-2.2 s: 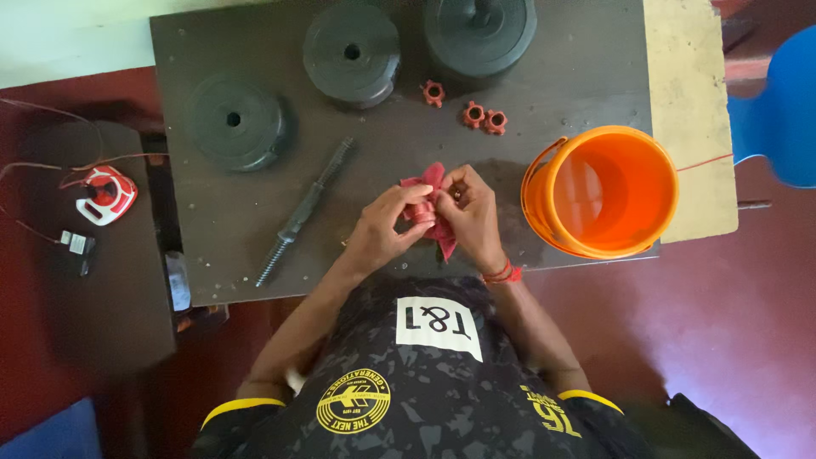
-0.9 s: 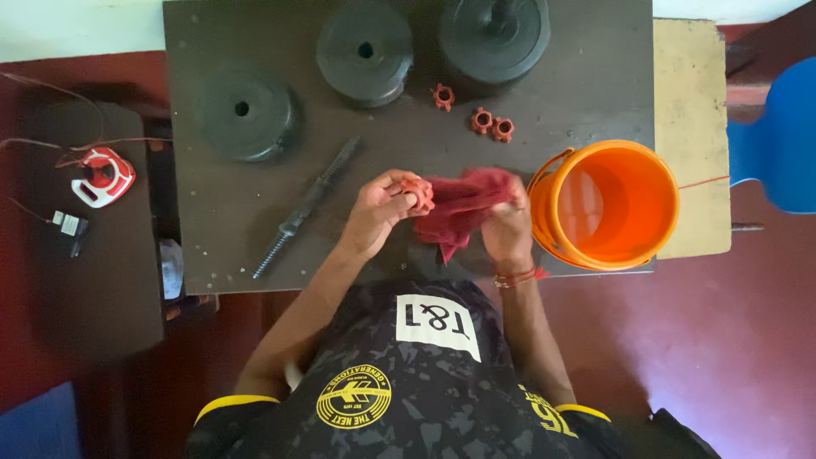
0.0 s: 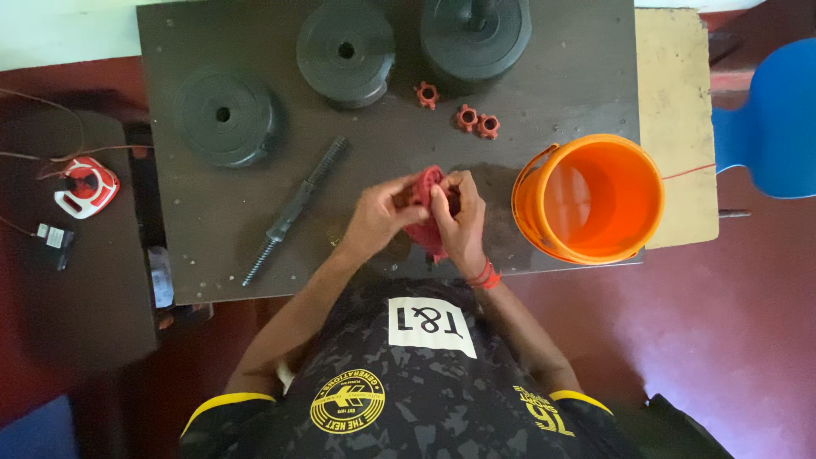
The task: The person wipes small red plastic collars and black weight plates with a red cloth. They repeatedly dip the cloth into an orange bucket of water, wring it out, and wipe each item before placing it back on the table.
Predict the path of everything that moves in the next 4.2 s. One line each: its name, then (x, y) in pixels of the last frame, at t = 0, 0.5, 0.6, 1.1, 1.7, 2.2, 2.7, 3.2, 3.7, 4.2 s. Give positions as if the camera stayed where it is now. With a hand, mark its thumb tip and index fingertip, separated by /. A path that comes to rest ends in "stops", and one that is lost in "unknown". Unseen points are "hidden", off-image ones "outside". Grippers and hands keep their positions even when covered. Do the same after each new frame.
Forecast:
red cloth: (427, 214) (448, 212) (461, 208) (417, 202) (432, 210) (424, 219) (440, 198) (431, 223) (419, 192) (413, 207)
red plastic star collar: (418, 195) (428, 212) (423, 200) (400, 205) (405, 196) (410, 203) (411, 203) (416, 214) hidden hidden
left hand: (426, 213)/(425, 180) (431, 226)/(434, 192) (426, 210)/(428, 192) (404, 214)/(415, 171) (408, 202)/(400, 181) (411, 207)/(412, 192) (416, 214)/(415, 183) (415, 218)/(414, 186) (403, 208)/(402, 181) (397, 207)/(409, 195)
right hand: (437, 187)/(444, 191) (461, 160)/(458, 172) (500, 163)/(485, 159) (421, 216)/(420, 195) (444, 196)/(441, 188) (428, 213)/(424, 196) (455, 194)/(450, 184) (430, 189)/(428, 193) (409, 221)/(401, 195) (421, 223)/(409, 201)

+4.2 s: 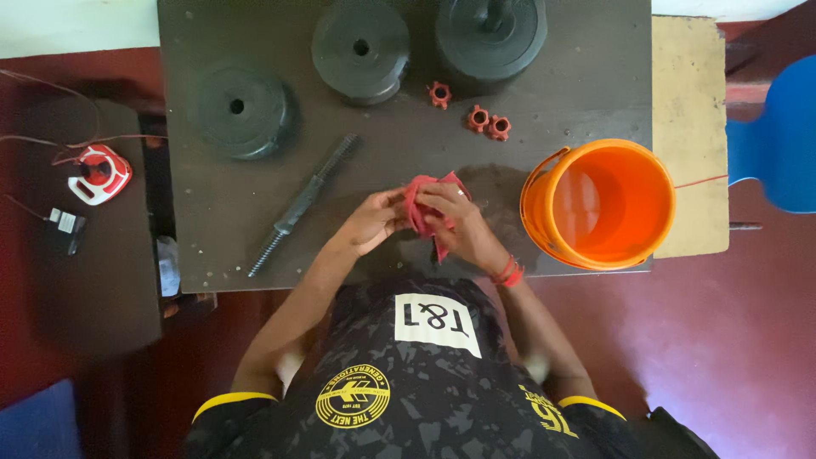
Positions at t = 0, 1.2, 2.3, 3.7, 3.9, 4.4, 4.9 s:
red cloth: (423, 204) (442, 211) (439, 215) (425, 223) (428, 235) (419, 230) (429, 234)
red plastic star collar: hidden (435, 218) (421, 199) (416, 210) (423, 215) (414, 204) (418, 207)
left hand: (407, 205)/(419, 193) (436, 238)/(436, 207) (417, 208)/(421, 181) (413, 224)/(420, 200) (415, 226)/(431, 213) (414, 218)/(420, 196) (416, 217)/(423, 200)
right hand: (430, 221)/(419, 198) (445, 192)/(431, 191) (441, 215)/(446, 207) (431, 262)/(442, 259) (469, 244)/(456, 256) (427, 266)/(440, 262) (467, 222)/(455, 232)

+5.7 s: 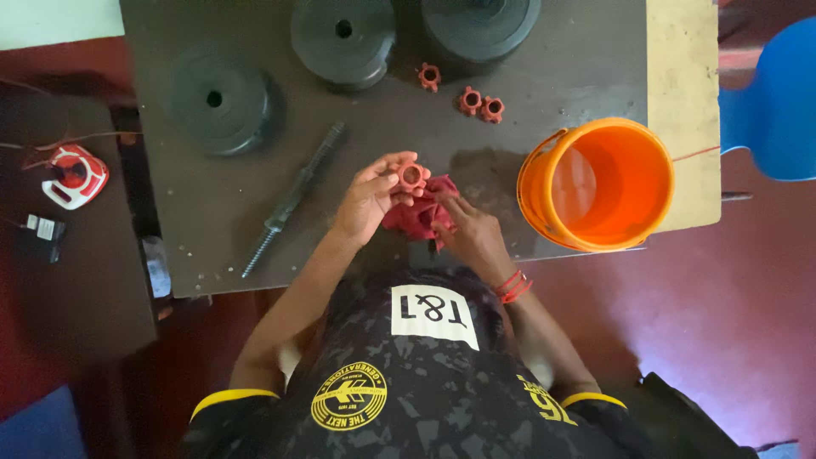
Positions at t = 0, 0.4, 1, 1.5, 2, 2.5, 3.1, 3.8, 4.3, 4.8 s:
red cloth: (420, 213) (427, 208) (427, 208) (435, 200) (428, 197) (409, 194) (447, 207) (426, 203) (427, 189) (428, 189)
red plastic star collar: (412, 176) (446, 176) (466, 110) stops
red plastic star collar: (430, 77) (430, 77) (430, 77) (428, 82) (363, 152) (383, 157) (397, 161) (407, 169) (367, 152) (391, 164)
left hand: (393, 174)/(411, 157) (430, 170)/(437, 167) (432, 117)/(423, 95) (435, 96)/(425, 70) (340, 141)/(365, 144) (364, 145)/(384, 153) (377, 146)/(397, 153) (408, 169)/(414, 159) (347, 137)/(371, 141) (376, 163)/(394, 153)
right hand: (434, 227)/(442, 197) (441, 185)/(447, 155) (457, 132)/(485, 129) (480, 197)/(465, 192) (459, 199)/(451, 199) (433, 166)/(434, 154) (482, 219)/(474, 194) (437, 205)/(435, 172) (469, 198)/(461, 189) (458, 190)/(432, 168)

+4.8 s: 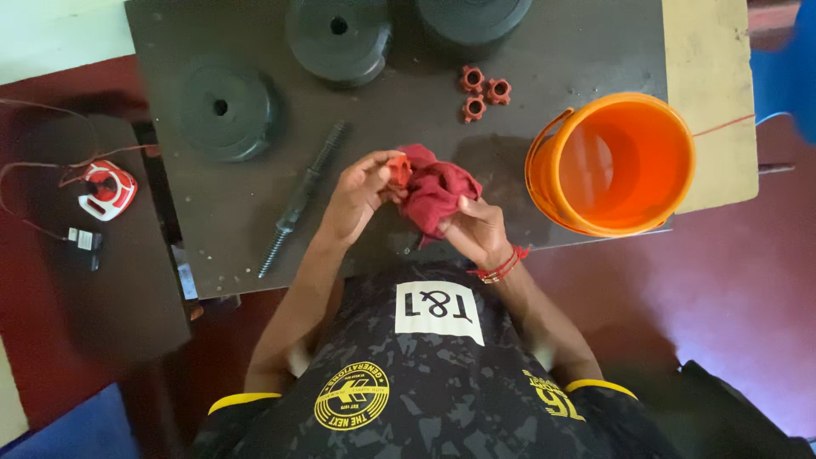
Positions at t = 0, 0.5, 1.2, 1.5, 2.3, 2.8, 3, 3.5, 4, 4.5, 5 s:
red cloth: (437, 193) (414, 199) (426, 225) (414, 193) (417, 214) (427, 229) (427, 221) (427, 197) (430, 207) (445, 200) (437, 198)
red plastic star collar: (398, 171) (396, 177) (409, 206) (406, 183) (421, 186) (417, 208) (421, 198) (407, 209) (419, 201) (412, 183) (404, 183)
left hand: (383, 171)/(400, 159) (390, 177)/(403, 178) (395, 230)/(414, 192) (408, 182)/(409, 182) (370, 152)/(378, 154) (435, 222)/(431, 189) (414, 214)/(418, 173) (423, 213)/(407, 166) (417, 234)/(412, 183) (423, 200)/(409, 164) (413, 207)/(407, 168)
right hand: (468, 193)/(441, 171) (406, 247)/(411, 219) (458, 242)/(443, 244) (409, 244)/(413, 227) (424, 261)/(419, 234) (511, 195)/(463, 237) (523, 194)/(463, 230) (486, 251)/(428, 252) (504, 243)/(437, 242) (463, 254)/(477, 187) (426, 230)/(430, 195)

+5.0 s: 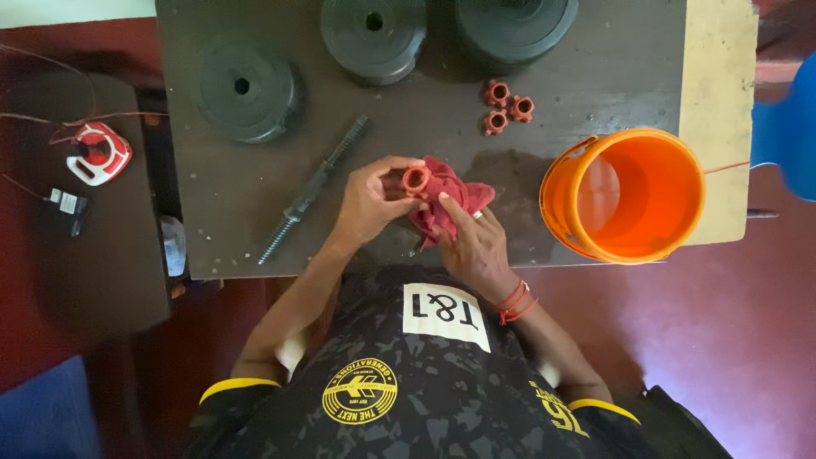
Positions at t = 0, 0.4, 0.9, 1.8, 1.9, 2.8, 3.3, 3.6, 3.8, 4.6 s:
red cloth: (449, 199) (441, 194) (470, 190) (438, 197) (438, 200) (454, 201) (436, 198) (436, 198) (442, 201) (434, 189)
red plastic star collar: (417, 180) (414, 176) (406, 182) (409, 192) (412, 190) (419, 201) (416, 196) (424, 190) (429, 193) (442, 206)
left hand: (422, 205)/(421, 165) (425, 196)/(420, 161) (403, 205)/(417, 164) (413, 194)/(409, 187) (417, 188)/(406, 185) (417, 200)/(415, 192) (417, 207)/(426, 195) (426, 199)/(431, 186) (425, 199)/(431, 181) (440, 220)/(434, 196)
right hand: (432, 230)/(443, 194) (415, 236)/(434, 178) (512, 222)/(522, 187) (448, 215)/(440, 196) (457, 215)/(454, 190) (498, 193)/(498, 190) (441, 217)/(455, 199) (447, 209)/(451, 202) (448, 202)/(456, 193) (447, 193)/(445, 192)

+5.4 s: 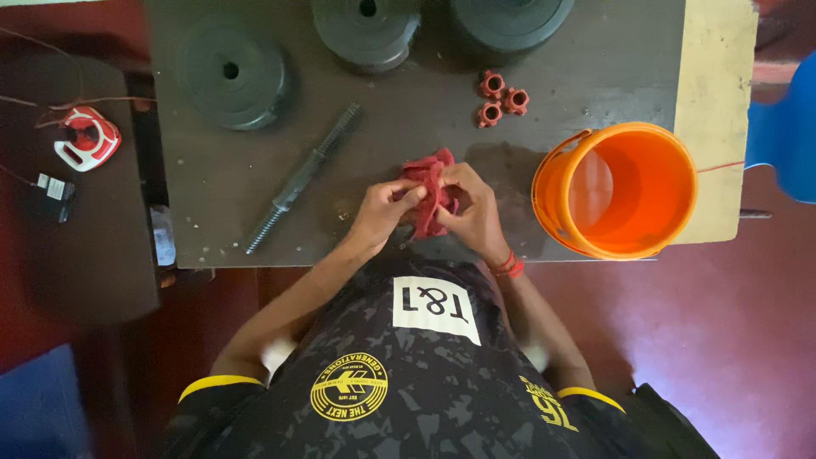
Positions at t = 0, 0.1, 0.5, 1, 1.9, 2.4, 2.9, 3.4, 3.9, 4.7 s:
red cloth: (430, 193) (431, 194) (449, 192) (427, 200) (433, 203) (439, 194) (428, 190) (437, 195) (437, 195) (429, 181)
red plastic star collar: (420, 193) (420, 193) (418, 187) (422, 177) (429, 186) (409, 181) (387, 170) (478, 140) (503, 100) (509, 87)
left hand: (420, 191)/(428, 190) (424, 197)/(427, 184) (405, 186)/(423, 171) (418, 182)/(426, 171) (423, 190)/(429, 167) (401, 165)/(414, 165) (398, 181)/(382, 148) (431, 174)/(424, 160) (434, 204)/(433, 195) (372, 437)/(413, 447)
right hand: (432, 205)/(436, 187) (435, 195)/(435, 183) (462, 189)/(455, 164) (437, 203)/(435, 188) (441, 208)/(441, 200) (456, 189)/(454, 180) (426, 213)/(433, 199) (469, 145)/(487, 134) (495, 116)/(522, 95) (440, 198)/(473, 169)

